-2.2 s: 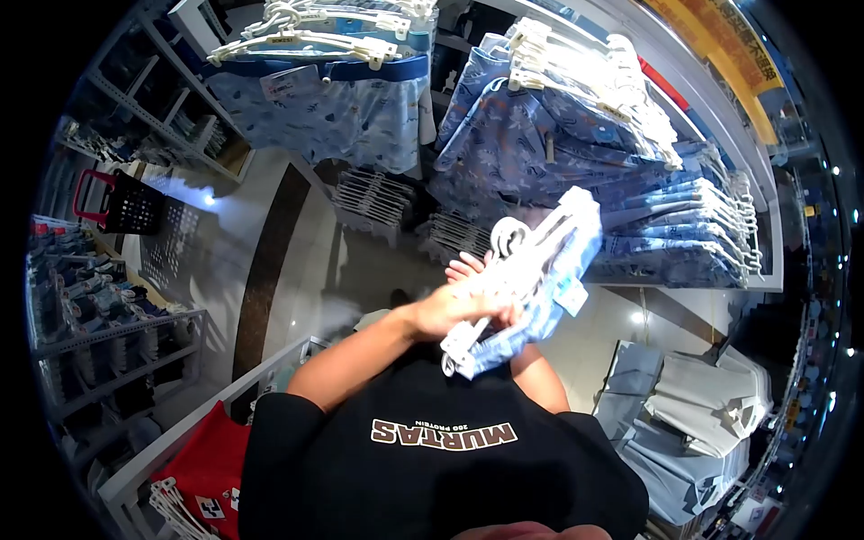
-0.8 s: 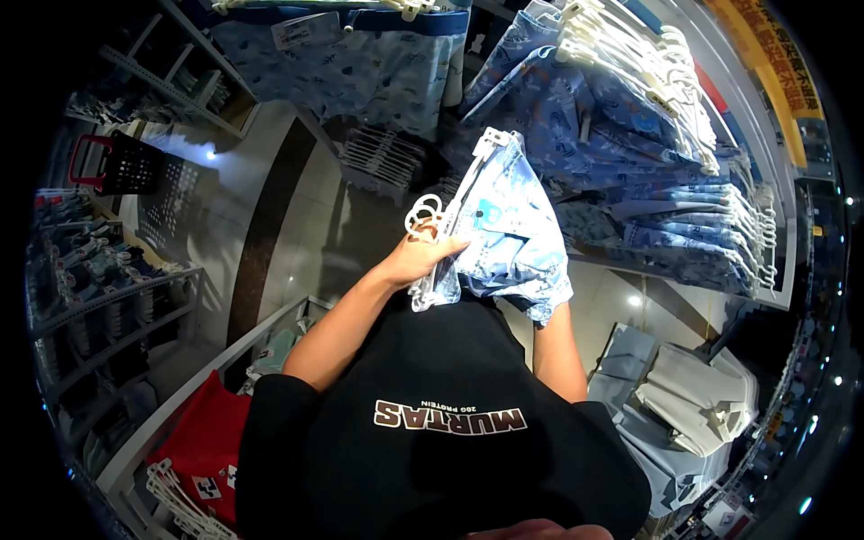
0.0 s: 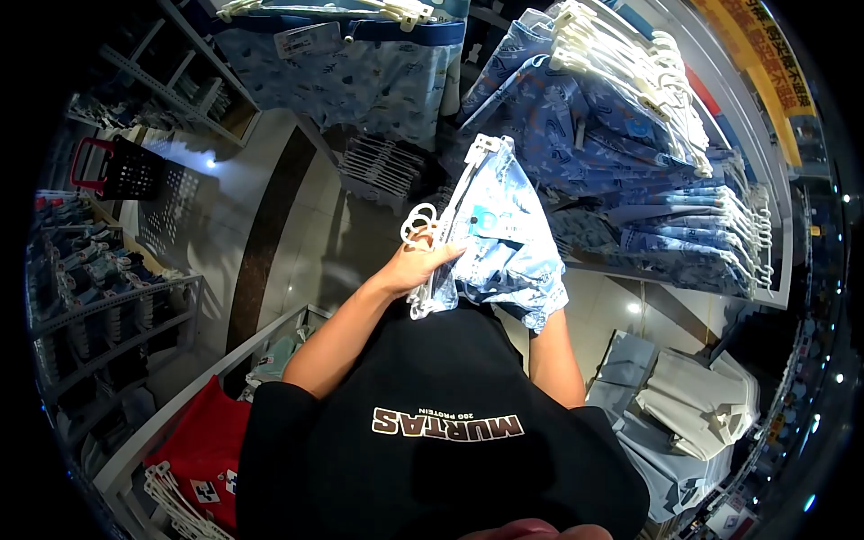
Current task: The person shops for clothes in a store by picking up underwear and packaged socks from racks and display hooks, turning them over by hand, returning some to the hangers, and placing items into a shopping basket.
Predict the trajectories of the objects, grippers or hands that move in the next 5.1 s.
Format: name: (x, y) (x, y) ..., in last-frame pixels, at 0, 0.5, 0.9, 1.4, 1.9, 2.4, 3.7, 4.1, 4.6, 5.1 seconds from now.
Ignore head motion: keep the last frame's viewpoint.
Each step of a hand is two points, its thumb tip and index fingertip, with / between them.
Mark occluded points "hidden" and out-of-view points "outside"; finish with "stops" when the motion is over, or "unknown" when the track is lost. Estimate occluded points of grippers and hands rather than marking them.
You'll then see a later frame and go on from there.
bunch of blue patterned underwear on white hangers: (495, 235) (495, 234) (495, 232) (497, 230) (453, 219) (485, 251) (588, 204) (578, 150) (568, 145) (564, 147)
left hand: (464, 245)/(470, 233) (464, 242)/(471, 229) (462, 240)/(470, 229) (461, 241)/(470, 229) (464, 247)/(466, 235) (472, 268)/(482, 244) (518, 232)/(518, 171) (491, 234)/(491, 208) (468, 227)/(468, 217) (290, 48)/(269, 27)
right hand: (491, 254)/(503, 225) (496, 254)/(505, 232) (501, 253)/(506, 236) (507, 250)/(506, 239) (525, 256)/(528, 250) (494, 261)/(499, 226) (675, 207)/(679, 197) (669, 142)/(682, 127) (656, 154)/(681, 138) (583, 215)/(598, 198)

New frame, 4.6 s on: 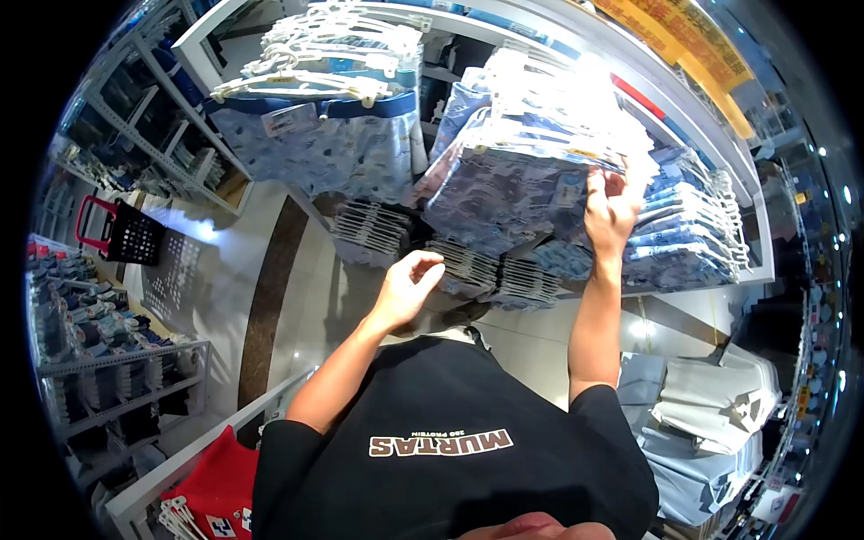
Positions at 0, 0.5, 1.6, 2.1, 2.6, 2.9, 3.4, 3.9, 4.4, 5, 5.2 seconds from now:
blue boxer briefs with dark blue waistband: (327, 142) (327, 142) (351, 220) (396, 271) (419, 263) (407, 256) (436, 263) (438, 277) (432, 285) (426, 276) (410, 274)
pale blue patterned underwear on white hanger: hidden hidden (380, 206) (364, 262) (368, 258) (386, 249) (398, 266) (397, 270) (360, 243) (357, 250) (379, 275)
left hand: (443, 270)/(443, 262) (277, 130)/(258, 112) (309, 255)/(311, 261) (359, 284)/(369, 291) (359, 275)/(369, 280) (409, 285)/(405, 286) (416, 301)/(418, 302) (403, 299)/(405, 304) (353, 271)/(365, 269) (362, 285)/(365, 297) (388, 298)/(395, 302)
right hand: (595, 171)/(615, 150) (542, 242)/(552, 224) (430, 285)/(431, 272) (426, 271)/(415, 260) (472, 260)/(471, 254) (423, 281)/(422, 261) (423, 283)/(422, 272) (417, 293)/(419, 282) (434, 286)/(435, 274) (412, 284)/(412, 264) (391, 283)/(389, 260)

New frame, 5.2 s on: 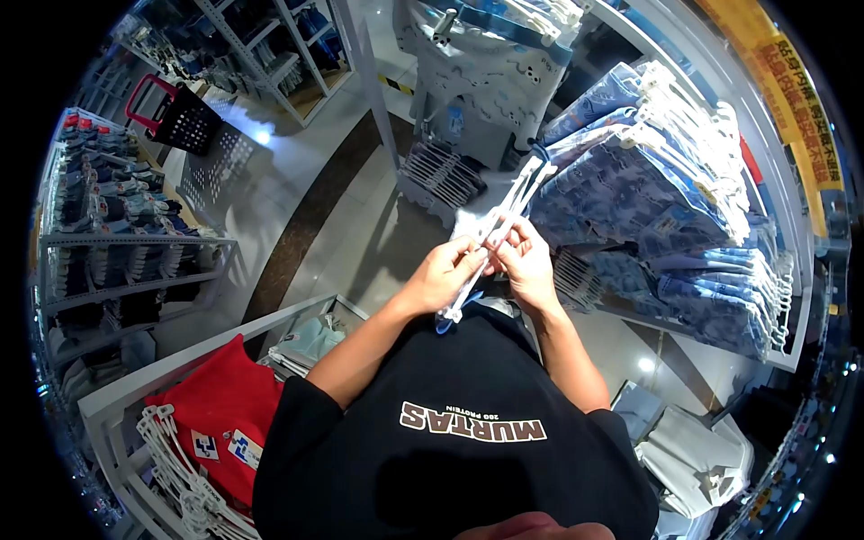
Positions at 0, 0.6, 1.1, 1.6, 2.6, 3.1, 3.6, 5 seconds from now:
blue boxer briefs with dark blue waistband: (499, 236) (490, 228) (462, 119) (447, 49) (439, 91) (439, 91) hidden hidden
pale blue patterned underwear on white hanger: (482, 227) (480, 223) (450, 64) outside hidden hidden hidden hidden
left hand: (487, 253)/(488, 260) (444, 259)/(458, 234) (378, 74)/(375, 55) outside (266, 132)/(266, 132) (230, 255)/(233, 264) (212, 202)/(216, 207) (188, 122)/(190, 126)
right hand: (494, 239)/(494, 215) (483, 242)/(484, 215) (488, 63)/(476, 58) outside (410, 204)/(414, 205) (316, 147)/(319, 148) (270, 139)/(275, 139) (275, 96)/(280, 99)

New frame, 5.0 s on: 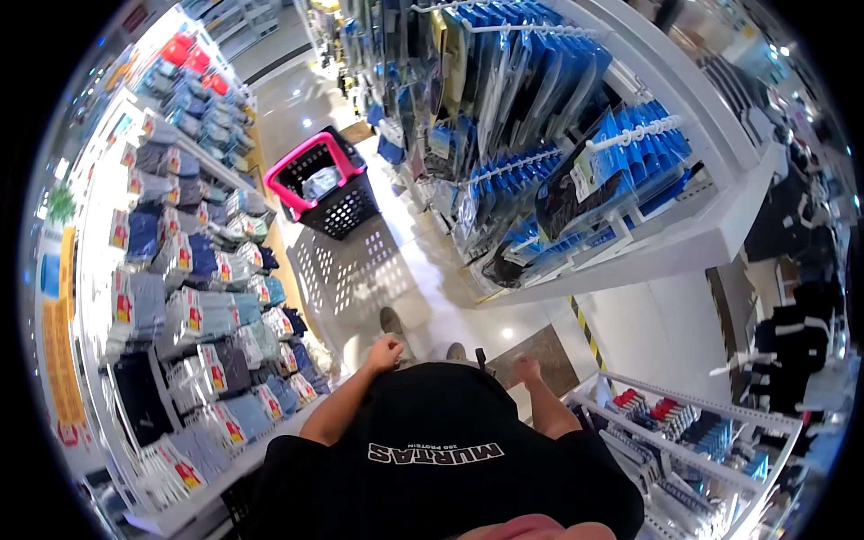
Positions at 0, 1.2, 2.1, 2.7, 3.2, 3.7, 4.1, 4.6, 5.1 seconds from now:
black socks in blue-topped packet: (572, 193) (572, 193) (565, 185) (545, 217) (464, 205) (448, 227) (449, 224) (449, 206) (471, 231)
left hand: (402, 346)/(400, 347) (375, 279)/(375, 282) (412, 266)/(412, 267) (426, 238)/(429, 239) (419, 217)/(435, 209) (430, 244)/(437, 236) (428, 250)/(435, 243) (418, 248)/(421, 242) (418, 249)/(441, 249)
right hand: (513, 359)/(514, 360) (529, 227)/(590, 232) (539, 218)/(542, 225) (529, 253)/(532, 262) (478, 251)/(481, 244) (457, 243)/(464, 230) (460, 238)/(463, 232) (471, 228)/(484, 210) (496, 220)/(490, 209)

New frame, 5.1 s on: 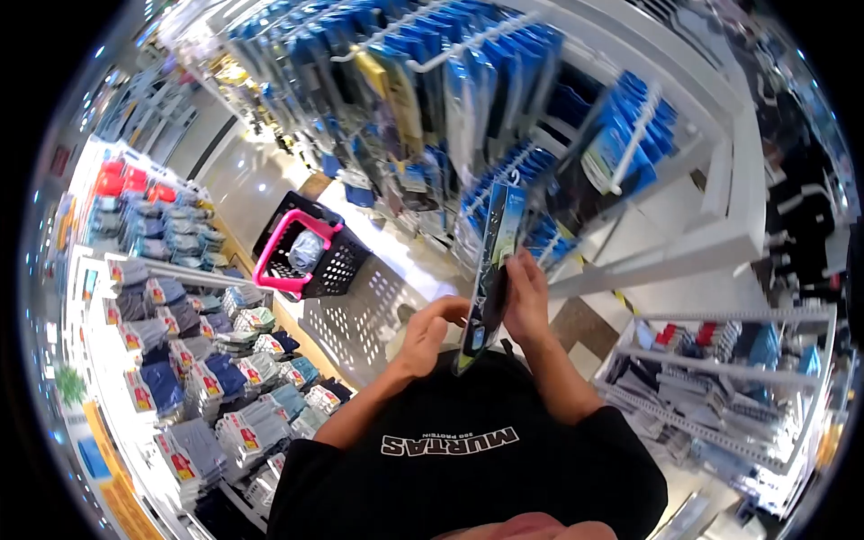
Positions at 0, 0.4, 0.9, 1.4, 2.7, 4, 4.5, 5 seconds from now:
black socks in blue-topped packet: (491, 274) (544, 291) (595, 225) (575, 189) (584, 195) stops
dark socks in blue-topped packet: hidden hidden (532, 269) (532, 269) (526, 261) (458, 287) (449, 294) (454, 311)
left hand: (453, 321)/(472, 307) (470, 322)/(480, 317) (476, 321)/(479, 317) (475, 321)/(473, 314) (499, 309)/(496, 299) (459, 307)/(458, 291) (448, 319)/(448, 299) (436, 298)/(438, 279)
right hand: (515, 259)/(501, 245) (548, 273)/(503, 266) (607, 248)/(615, 242) (563, 233)/(573, 230) (535, 274)/(545, 264) (489, 301)/(495, 271) (473, 282)/(467, 273) (449, 288)/(433, 299)

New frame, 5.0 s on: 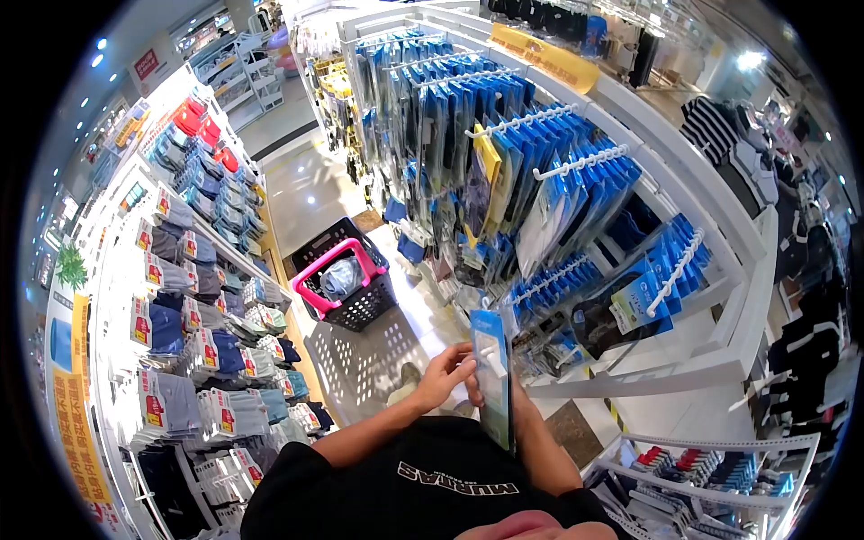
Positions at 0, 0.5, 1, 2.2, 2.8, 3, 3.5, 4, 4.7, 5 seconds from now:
dark socks in blue-topped packet: (494, 378) (497, 375) (524, 385) (550, 357) stops
gray socks in blue-topped packet: (505, 320) (505, 320) (505, 320) (505, 320) (500, 318) (491, 319) (461, 367) (442, 349) (505, 362) (493, 378)
left hand: (472, 364)/(477, 349) (480, 362)/(480, 365) (466, 357)/(474, 358) (460, 375)/(466, 381) (456, 371)/(459, 374) (452, 362)/(452, 358) (455, 369)/(457, 360) (431, 336)/(434, 332) (494, 408)/(499, 390) (473, 377)/(474, 376)
right hand: (486, 359)/(469, 364) (492, 366)/(462, 373) (534, 384)/(535, 377) (505, 392)/(512, 388) (503, 328)/(514, 318) (504, 337)/(508, 328) (489, 365)/(490, 353) (471, 368)/(470, 355) (503, 346)/(476, 341) (510, 361)/(510, 357)

